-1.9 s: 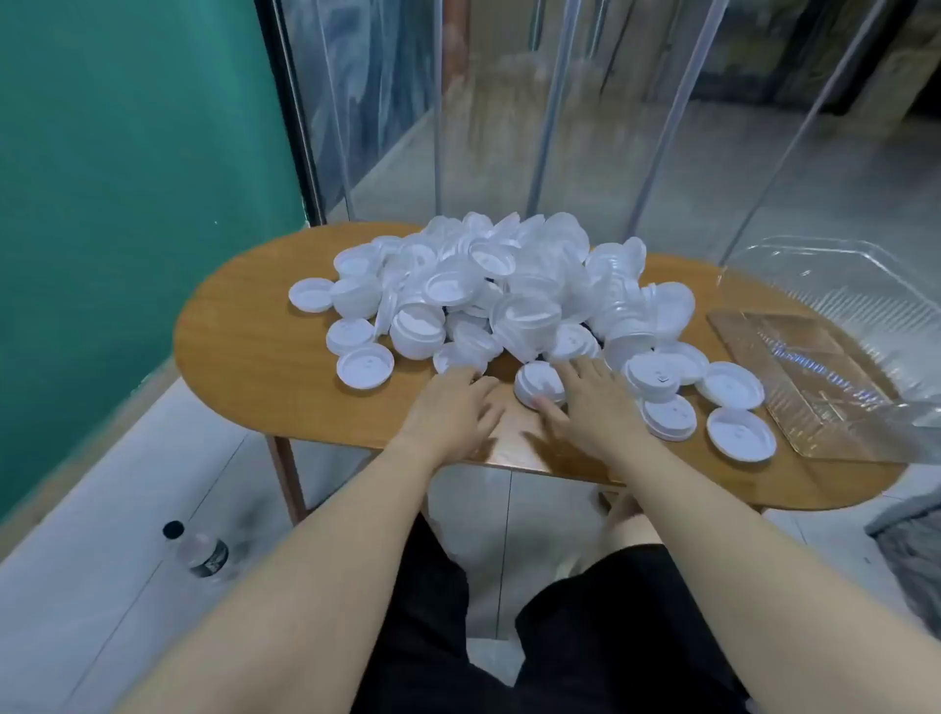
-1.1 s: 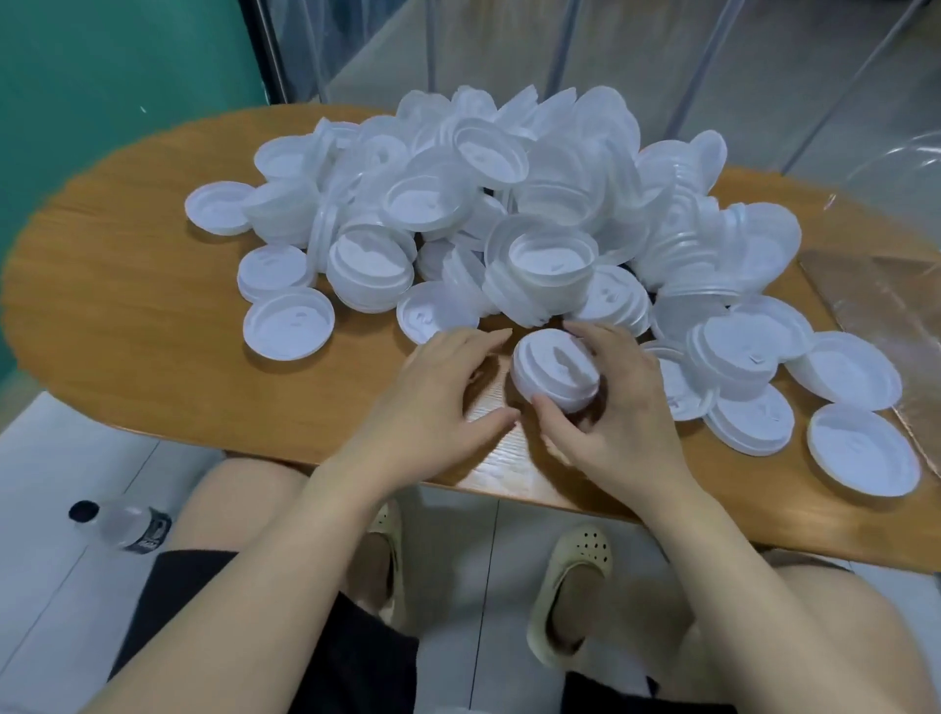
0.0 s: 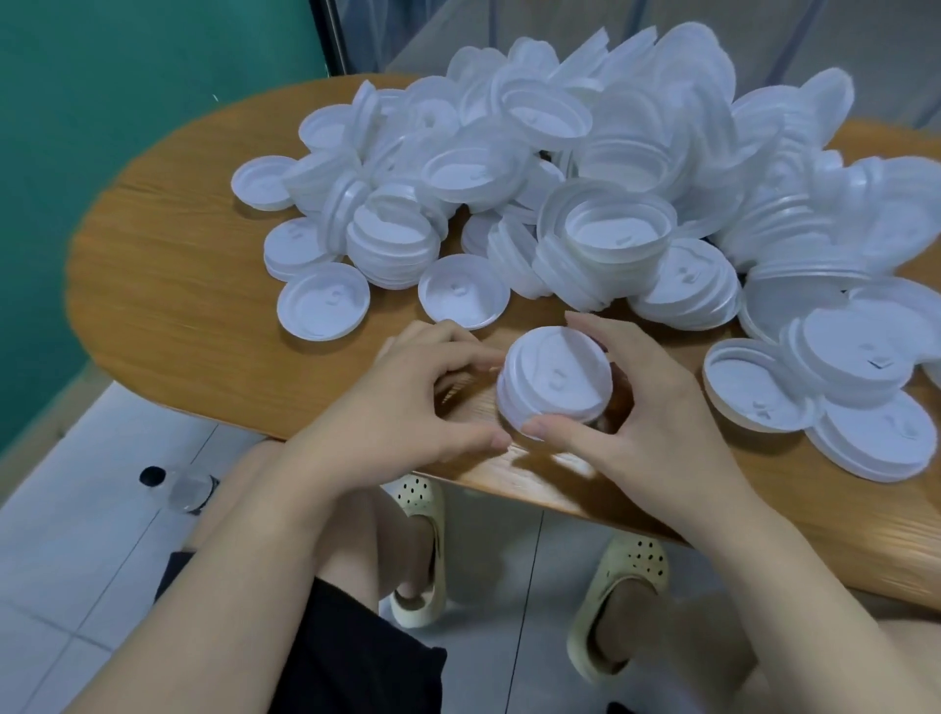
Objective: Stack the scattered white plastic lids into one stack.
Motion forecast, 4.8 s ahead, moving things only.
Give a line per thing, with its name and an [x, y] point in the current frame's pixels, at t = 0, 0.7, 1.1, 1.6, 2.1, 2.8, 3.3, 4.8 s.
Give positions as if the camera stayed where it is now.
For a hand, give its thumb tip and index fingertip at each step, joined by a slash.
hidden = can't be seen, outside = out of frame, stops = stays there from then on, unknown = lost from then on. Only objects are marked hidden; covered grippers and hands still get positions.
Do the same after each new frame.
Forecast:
stack of white plastic lids: [554, 381] [547, 389] [551, 387] [551, 388] [551, 387] [567, 396] [555, 394] [520, 376]
white plastic lid: [463, 291] [463, 291] [460, 305] [469, 330] [469, 334] [526, 351] [557, 378] [519, 368]
left hand: [512, 439]/[522, 364] [490, 372]/[497, 327] [453, 351]/[473, 338] [459, 349]/[441, 278] [483, 365]/[442, 293] [538, 384]/[505, 286] [562, 415]/[549, 340] [339, 314]/[335, 322]
right hand: [525, 432]/[559, 324] [516, 452]/[547, 335] [537, 443]/[568, 336] [536, 437]/[566, 342] [537, 434]/[564, 342] [542, 446]/[583, 317] [541, 448]/[568, 340] [509, 428]/[533, 345]

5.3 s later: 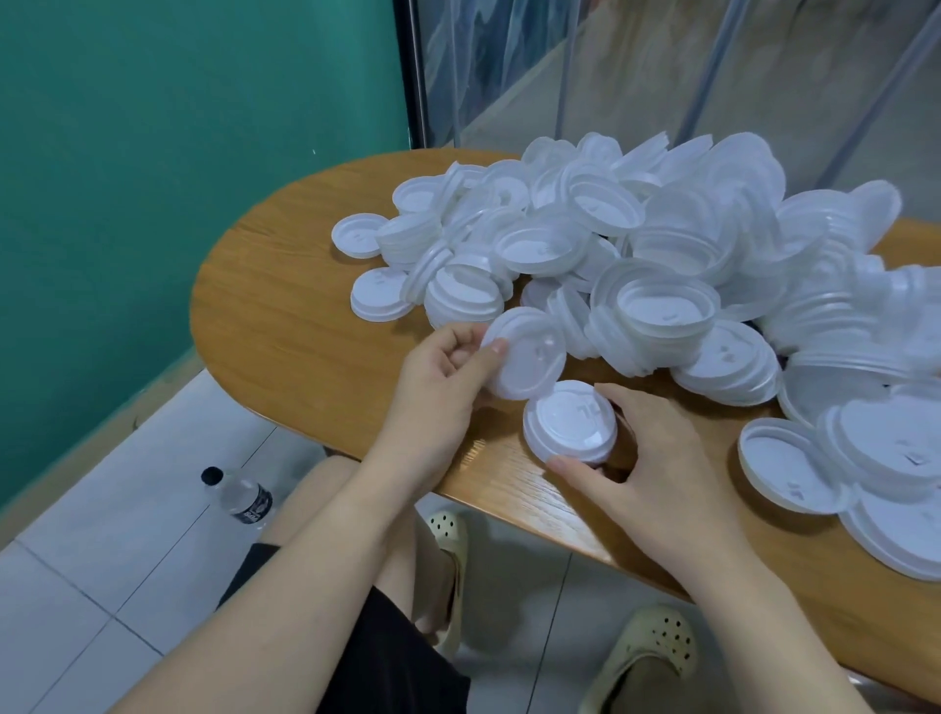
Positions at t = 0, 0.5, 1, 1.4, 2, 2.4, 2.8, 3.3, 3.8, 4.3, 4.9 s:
white plastic lid: [523, 352] [546, 389] [571, 407] [573, 410] [570, 413] [569, 407] [578, 412] hidden hidden hidden hidden
nested white plastic lids: [465, 291] [465, 291] [465, 291] [465, 291] [462, 292] [462, 291] [485, 323] [575, 408] stops
nested white plastic lids: hidden hidden hidden hidden hidden hidden hidden [458, 317] [458, 317] [453, 317] [503, 325]
left hand: [500, 343]/[503, 340] [530, 371]/[528, 360] [552, 385]/[553, 378] [558, 388]/[556, 387] [483, 306]/[429, 274] [499, 313]/[444, 275] [508, 355]/[467, 297] [575, 450]/[577, 375] [567, 404]/[556, 359] [483, 327]/[425, 291] [514, 356]/[478, 301]
right hand: [552, 469]/[585, 389] [552, 468]/[585, 391] [552, 469]/[589, 379] [556, 455]/[581, 384] [552, 457]/[577, 394] [546, 469]/[573, 389] [554, 472]/[583, 391] [555, 467]/[607, 361] [552, 463]/[589, 380] [556, 463]/[596, 370] [553, 471]/[585, 388]

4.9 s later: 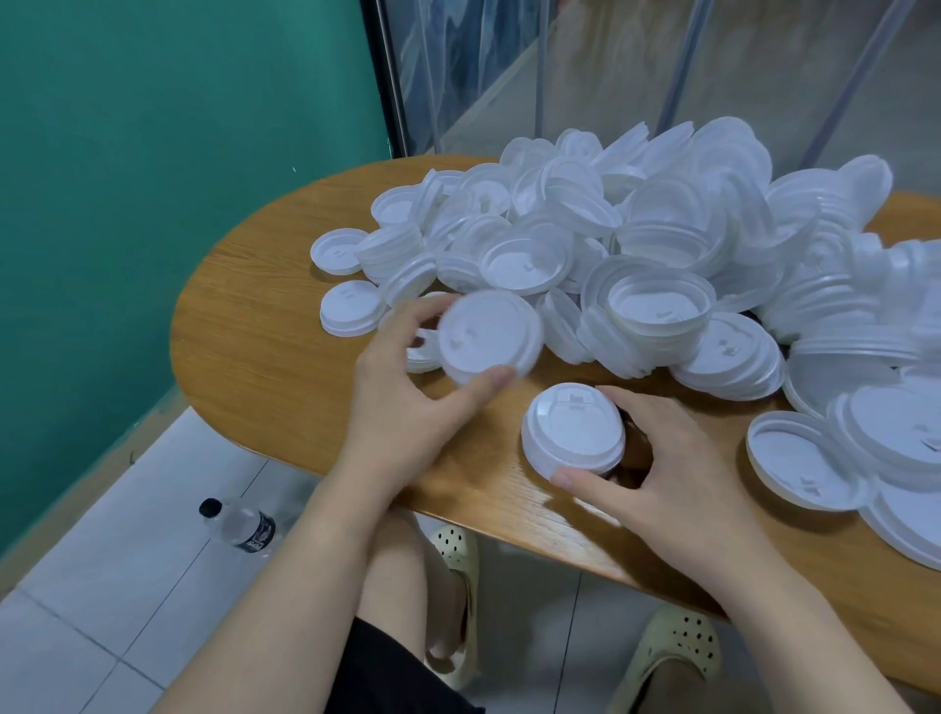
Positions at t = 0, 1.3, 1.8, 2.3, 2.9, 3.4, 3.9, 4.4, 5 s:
nested white plastic lids: [490, 337] [573, 420] [574, 422] [575, 422] hidden hidden hidden hidden hidden
nested white plastic lids: hidden [450, 319] [469, 310] [447, 323] [575, 418] stops
white plastic lid: hidden hidden hidden hidden [426, 324] [426, 324] [423, 322] [468, 330] [533, 348]
left hand: [503, 370]/[462, 313] [487, 335]/[424, 291] [513, 323]/[452, 297] [486, 346]/[437, 293] [582, 469]/[570, 374] [565, 421]/[553, 366] [420, 355]/[426, 356] [475, 367]/[449, 368] [504, 362]/[496, 330]

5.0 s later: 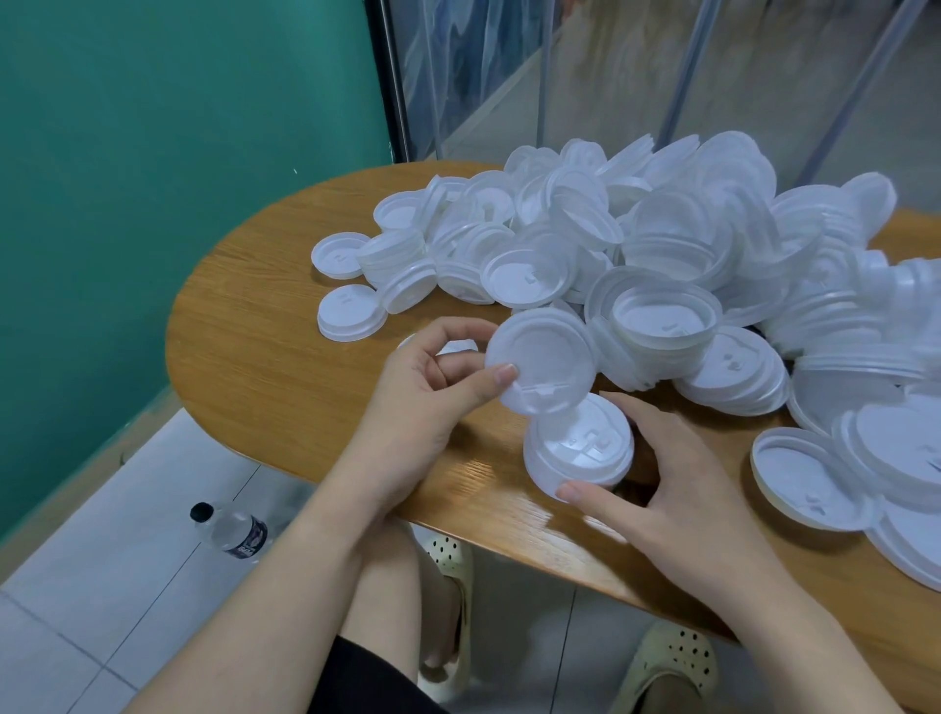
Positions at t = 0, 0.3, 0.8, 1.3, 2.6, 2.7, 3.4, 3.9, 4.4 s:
white plastic lid: [541, 361] [574, 421] [581, 427] [581, 428] [583, 427] [583, 427] hidden hidden hidden
white plastic lid: [445, 349] [445, 349] [445, 349] [445, 349] [480, 336] [492, 341] [572, 373] [587, 422] [588, 423]
left hand: [509, 373]/[501, 340] [538, 404]/[534, 402] [553, 410]/[546, 403] [552, 405]/[549, 403] [487, 382]/[472, 377] [498, 388]/[477, 382] [530, 369]/[532, 338] [543, 398]/[557, 389] [546, 401]/[559, 390]
right hand: [557, 503]/[584, 398] [556, 500]/[577, 398] [555, 511]/[581, 402] [557, 493]/[577, 401] [559, 491]/[591, 384] [561, 491]/[588, 384] [556, 498]/[583, 393] [554, 502]/[588, 392] [564, 504]/[591, 378]

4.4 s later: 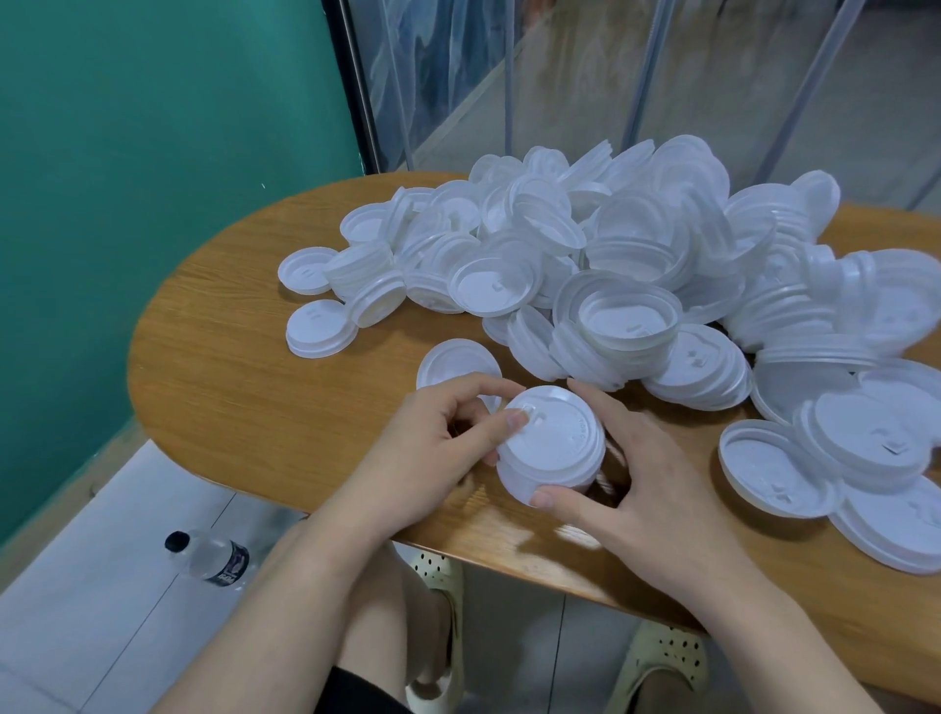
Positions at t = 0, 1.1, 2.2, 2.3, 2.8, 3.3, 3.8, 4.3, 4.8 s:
white plastic lid: [459, 374] [463, 375] [542, 426] [544, 424] [550, 426] [553, 424] [545, 426] [549, 425] hidden
nested white plastic lids: [493, 281] [493, 281] [493, 281] [493, 281] [493, 281] [493, 281] [492, 285] [485, 327] [540, 410]
left hand: [517, 408]/[529, 397] [459, 398]/[439, 397] [528, 425]/[521, 399] [535, 424]/[525, 398] [536, 425]/[526, 388] [481, 350]/[477, 319] [471, 322]/[474, 310] [467, 345]/[463, 330] [532, 400]/[516, 364]
right hand: [537, 511]/[560, 383] [533, 497]/[556, 397] [531, 501]/[548, 400] [530, 503]/[550, 401] [533, 504]/[556, 391] [541, 485]/[558, 383] [544, 484]/[560, 383] [544, 487]/[558, 390] [538, 483]/[552, 389]

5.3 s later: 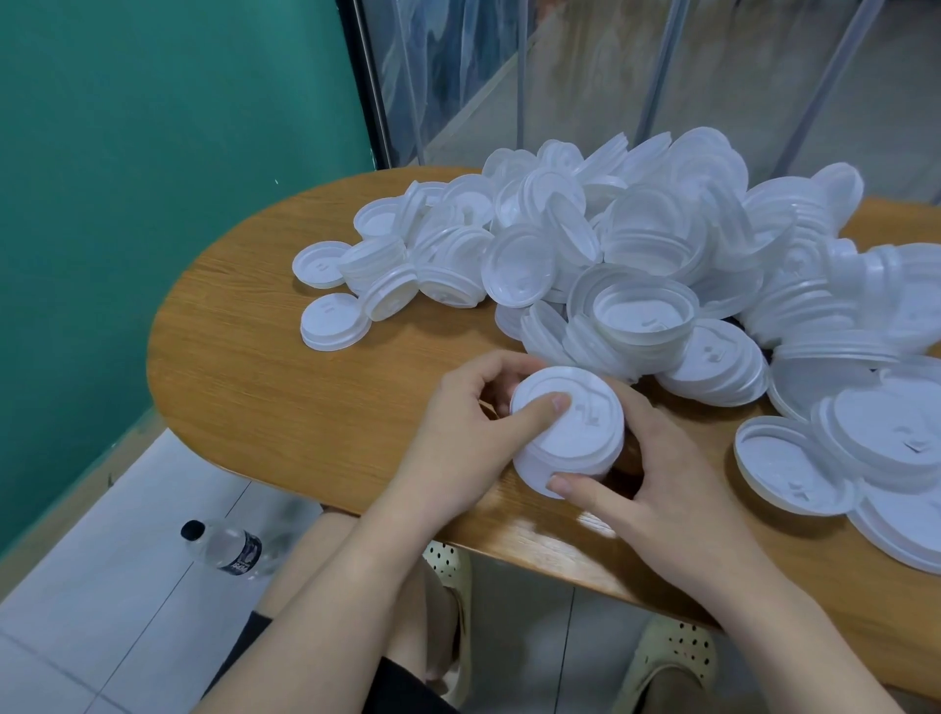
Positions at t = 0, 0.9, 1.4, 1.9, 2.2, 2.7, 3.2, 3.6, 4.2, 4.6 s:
nested white plastic lids: [545, 333] [545, 333] [541, 338] [466, 341] [459, 356] [489, 356] [521, 384] [560, 411] [564, 417] [565, 419]
left hand: [560, 398]/[557, 374] [546, 332]/[516, 300] [560, 363]/[528, 302] [485, 351]/[456, 304] [495, 373]/[456, 299] [523, 375]/[488, 314] [564, 417]/[530, 338] [609, 451]/[583, 366] [557, 379]/[561, 355] [533, 386]/[501, 320]
right hand: [544, 493]/[567, 382] [558, 481]/[574, 383] [558, 476]/[572, 383] [560, 477]/[576, 381] [560, 479]/[579, 377] [560, 478]/[577, 378] [560, 478]/[575, 377] [546, 481]/[567, 382] [560, 476]/[572, 382] [560, 479]/[576, 381]

